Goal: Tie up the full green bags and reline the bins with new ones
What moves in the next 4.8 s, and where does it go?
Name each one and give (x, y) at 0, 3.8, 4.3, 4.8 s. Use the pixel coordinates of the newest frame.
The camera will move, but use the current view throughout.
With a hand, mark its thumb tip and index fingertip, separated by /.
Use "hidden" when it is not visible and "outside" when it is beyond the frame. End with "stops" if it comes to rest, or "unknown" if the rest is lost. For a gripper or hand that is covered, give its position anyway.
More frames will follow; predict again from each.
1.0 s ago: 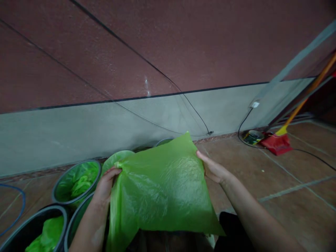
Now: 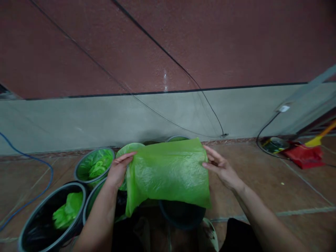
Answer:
green plastic bin bag: (168, 174) (183, 190) (184, 191) (183, 203)
left hand: (135, 157)/(135, 152) (178, 186)/(177, 175) (150, 177)/(151, 179) (174, 188)/(174, 174)
right hand: (202, 164)/(202, 146) (195, 183)/(189, 184) (220, 191)/(215, 193) (198, 190)/(194, 181)

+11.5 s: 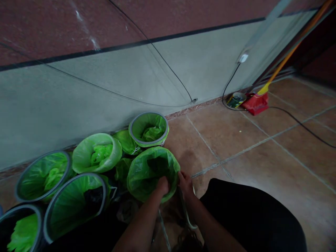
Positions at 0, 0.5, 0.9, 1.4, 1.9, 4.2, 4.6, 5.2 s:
left hand: (169, 185)/(171, 186) (163, 173)/(162, 167) (169, 162)/(165, 157) (169, 164)/(170, 166) (155, 149)/(157, 149) (135, 161)/(138, 155) (137, 157)/(136, 149) (144, 155)/(145, 152)

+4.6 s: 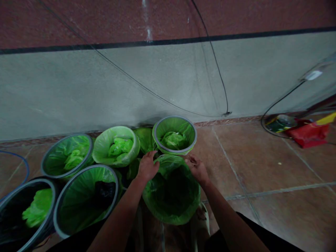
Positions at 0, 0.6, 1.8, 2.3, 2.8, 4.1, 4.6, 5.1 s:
left hand: (158, 162)/(157, 153) (164, 161)/(165, 158) (164, 153)/(164, 157) (161, 164)/(160, 161) (166, 160)/(161, 152) (138, 170)/(138, 169) (153, 178)/(146, 173) (141, 182)/(137, 179)

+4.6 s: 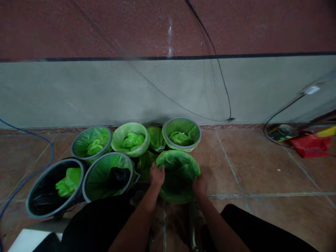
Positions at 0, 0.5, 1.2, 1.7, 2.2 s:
grey bin rim ring: (182, 133) (182, 133) (184, 143) (180, 176) (177, 175)
left hand: (161, 167)/(155, 163) (152, 168)/(148, 167) (152, 159)/(155, 162) (163, 170)/(161, 167) (156, 172)/(156, 169)
right hand: (197, 175)/(197, 173) (196, 142)/(201, 143) (204, 156)/(206, 152) (204, 182)/(205, 179) (199, 180)/(203, 176)

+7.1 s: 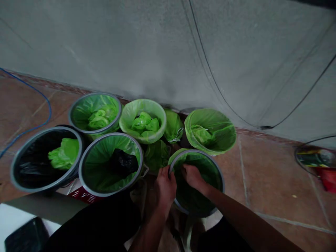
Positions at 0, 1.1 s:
green plastic bin bag: (196, 184) (196, 201)
dark blue waste bin: (196, 186) (196, 203)
grey bin rim ring: (196, 183) (197, 201)
left hand: (170, 173)/(171, 167) (168, 181)/(168, 178)

